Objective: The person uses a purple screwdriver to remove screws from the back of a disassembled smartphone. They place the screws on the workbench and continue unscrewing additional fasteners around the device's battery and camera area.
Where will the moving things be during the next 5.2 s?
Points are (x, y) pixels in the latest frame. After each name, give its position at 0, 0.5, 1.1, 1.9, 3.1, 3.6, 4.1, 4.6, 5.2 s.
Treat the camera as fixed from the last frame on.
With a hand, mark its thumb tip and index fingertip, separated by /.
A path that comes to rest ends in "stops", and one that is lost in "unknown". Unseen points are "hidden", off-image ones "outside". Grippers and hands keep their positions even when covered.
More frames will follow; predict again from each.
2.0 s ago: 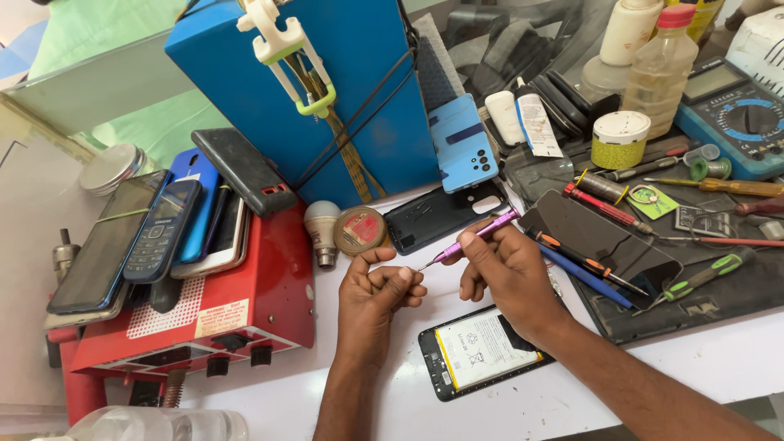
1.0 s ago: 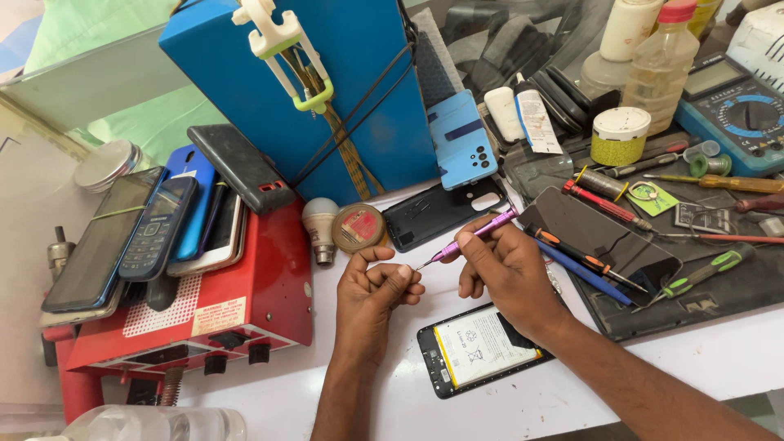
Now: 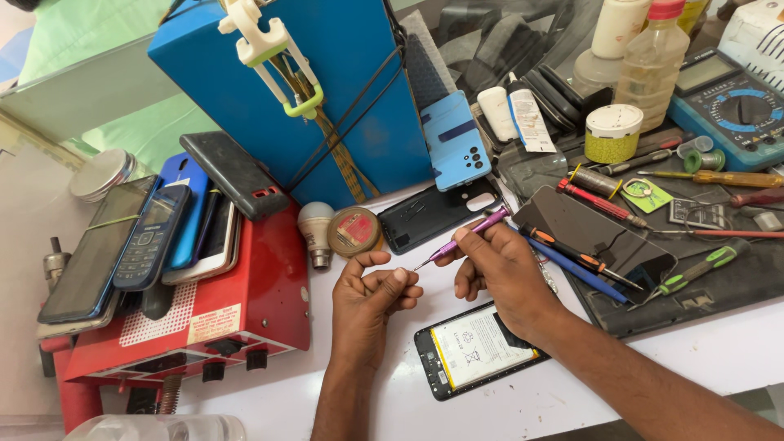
purple screwdriver: (463, 239) (454, 268) (456, 274) (446, 279) (563, 351) (543, 342) (527, 343) (525, 354) (535, 366)
opened smartphone with exposed white battery: (485, 347) (485, 347) (485, 347) (485, 347) (447, 383) (441, 384) stops
left hand: (401, 270)/(387, 257) (416, 275)/(401, 261) (427, 278)/(413, 262) (426, 280)/(420, 265) (437, 434)/(386, 346) (433, 433)/(379, 341) stops
right hand: (465, 232)/(457, 247) (434, 286)/(429, 283) (445, 286)/(444, 284) (447, 292)/(448, 286) (559, 373)/(548, 355) (544, 365)/(534, 337) (532, 363)/(524, 338) (534, 367)/(522, 345) (548, 376)/(529, 350)

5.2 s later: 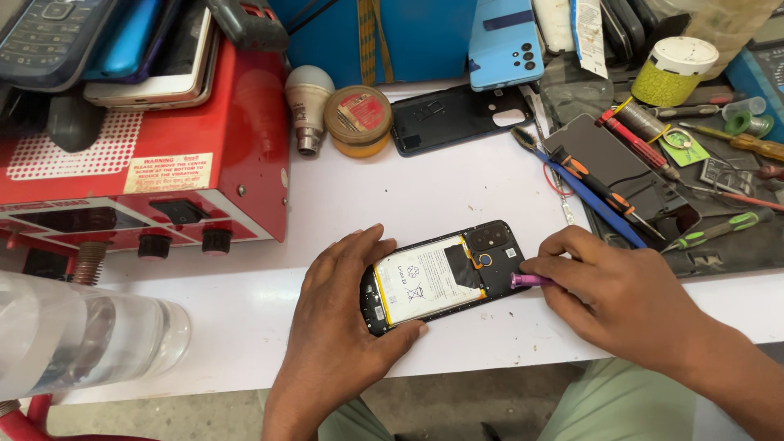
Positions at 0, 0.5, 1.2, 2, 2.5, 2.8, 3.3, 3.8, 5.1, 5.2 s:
purple screwdriver: (532, 281) (551, 260) (595, 231) (569, 231) (570, 230) (568, 239) (561, 240) (546, 238) (569, 237) (563, 226)
opened smartphone with exposed white battery: (445, 278) (443, 278) (432, 277) (433, 276) (433, 276) (432, 275) (431, 276) (423, 277) stops
left hand: (416, 330)/(374, 227) (414, 329)/(373, 228) (402, 326)/(366, 229) (405, 326)/(367, 228) (405, 327)/(368, 228) (405, 325)/(367, 228) (406, 324)/(376, 232) (577, 264)/(556, 238) (530, 273)/(524, 264) (527, 271)/(520, 262)
right hand: (543, 291)/(529, 264) (559, 273)/(543, 250) (564, 252)/(553, 235) (537, 260)/(535, 251) (539, 258)/(536, 250) (536, 264)/(537, 254) (525, 268)/(542, 263) (518, 268)/(527, 255) (540, 238)/(579, 211) (551, 252)/(559, 200)

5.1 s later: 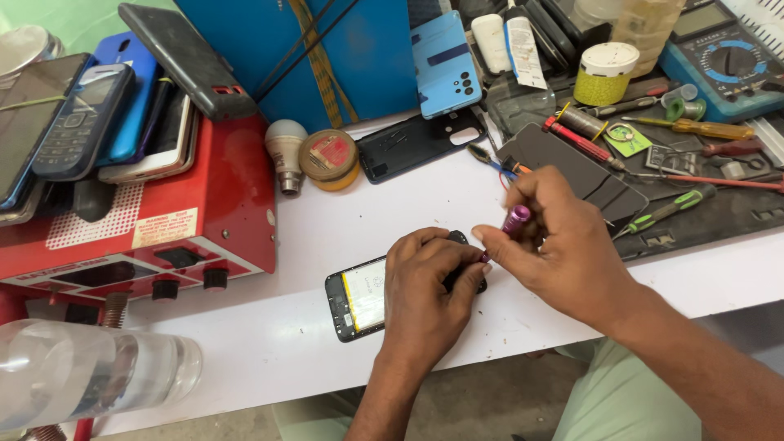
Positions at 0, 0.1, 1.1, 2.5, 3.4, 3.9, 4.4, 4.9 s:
purple screwdriver: (507, 230) (496, 221) (503, 234) hidden hidden hidden hidden (469, 255)
left hand: (483, 267)/(478, 259) (480, 265)/(475, 258) (482, 269)/(469, 263) (421, 278)/(427, 228) (420, 277)/(423, 225) (420, 275)/(421, 222) (420, 276)/(421, 224) (420, 277)/(421, 228)
right hand: (482, 235)/(512, 207) (489, 245)/(491, 200) (466, 244)/(502, 241) (498, 253)/(499, 244) (489, 252)/(482, 248) (482, 261)/(484, 252) (487, 267)/(487, 260) (490, 259)/(472, 245)

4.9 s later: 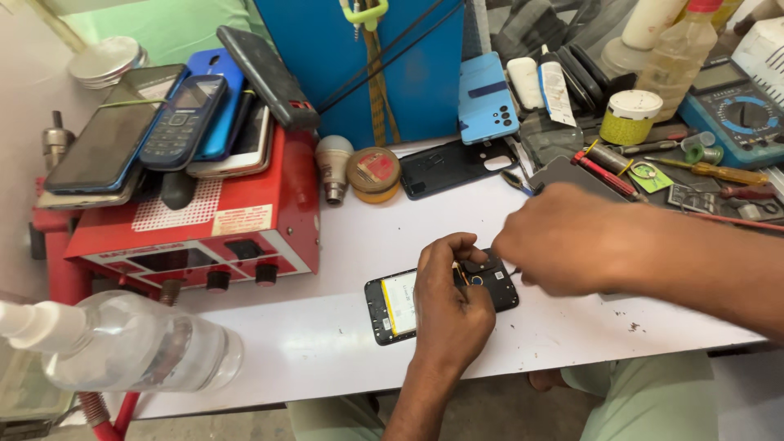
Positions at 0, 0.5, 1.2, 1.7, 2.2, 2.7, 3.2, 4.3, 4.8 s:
purple screwdriver: (514, 271) (470, 165) (429, 159) (446, 141) (434, 156) (454, 161) (504, 229) (484, 215) (478, 215)
left hand: (468, 288)/(471, 242) (399, 306)/(394, 280) (397, 306)/(390, 278) (396, 305)/(388, 279) (397, 304)/(389, 278) (397, 304)/(389, 277) (401, 305)/(393, 277) (402, 317)/(394, 290) (401, 317)/(394, 290)
right hand: (536, 275)/(517, 262) (476, 176)/(470, 166) (444, 165)/(444, 158) (446, 156)/(441, 141) (448, 165)/(450, 160) (446, 168)/(459, 171) (490, 240)/(485, 229) (479, 229)/(479, 227) (476, 230)/(477, 230)

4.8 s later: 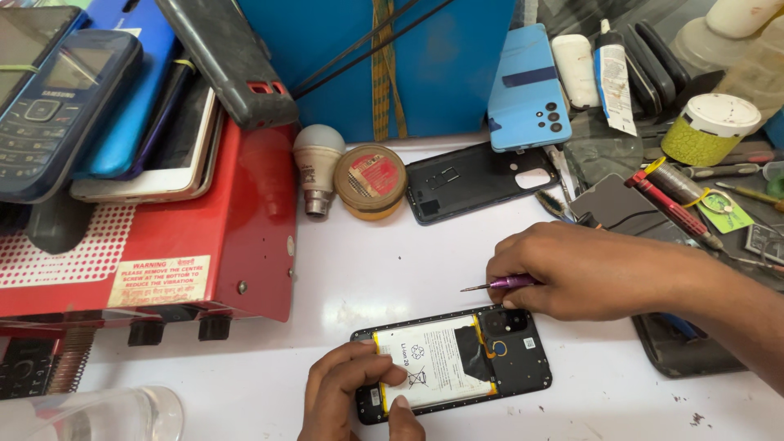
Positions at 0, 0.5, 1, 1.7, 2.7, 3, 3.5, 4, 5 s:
purple screwdriver: (508, 283) (535, 304) (536, 319) (538, 345) (615, 295) (596, 305) (573, 297) (564, 296) (507, 308)
opened smartphone with exposed white battery: (451, 363) (452, 363) (453, 365) (455, 364) (457, 373) (441, 380) (439, 380) (438, 378) (437, 393)
left hand: (391, 403)/(383, 366) (392, 406)/(381, 366) (396, 403)/(386, 359) (398, 400)/(391, 358) (547, 429)/(476, 287) (527, 432)/(463, 288) (534, 438)/(458, 287) (527, 429)/(457, 288) (535, 338)/(514, 307)
right hand: (506, 308)/(504, 301) (536, 317)/(515, 304) (540, 333)/(514, 306) (541, 354)/(513, 309) (575, 291)/(551, 264) (551, 314)/(532, 285) (525, 319)/(514, 311) (520, 321)/(510, 313) (483, 324)/(506, 314)

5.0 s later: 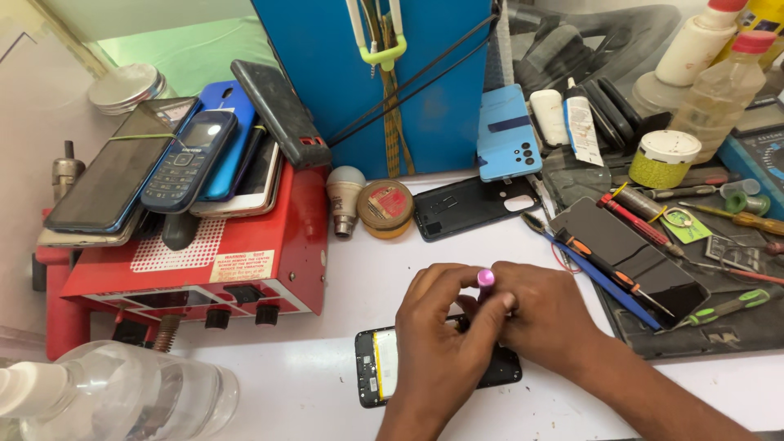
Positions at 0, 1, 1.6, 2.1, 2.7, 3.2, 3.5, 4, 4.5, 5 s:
purple screwdriver: (485, 288) (489, 270) (482, 266) (484, 265) (494, 271) (490, 264) (497, 271) (496, 274) (494, 277) (491, 283)
left hand: (500, 302)/(486, 282) (492, 295)/(485, 286) (492, 296)/(482, 292) (488, 297)/(482, 295) (487, 308)/(478, 292) (487, 308)/(481, 296) (490, 307)/(476, 300) (487, 308)/(482, 295) (485, 315)/(478, 307) (488, 356)/(449, 279)
right hand: (471, 306)/(489, 298) (467, 280)/(504, 271) (460, 276)/(493, 266) (482, 280)/(482, 268) (477, 287)/(479, 260) (482, 285)/(494, 272) (474, 279)/(511, 275) (485, 287)/(494, 278) (472, 292)/(498, 284) (480, 297)/(494, 287)

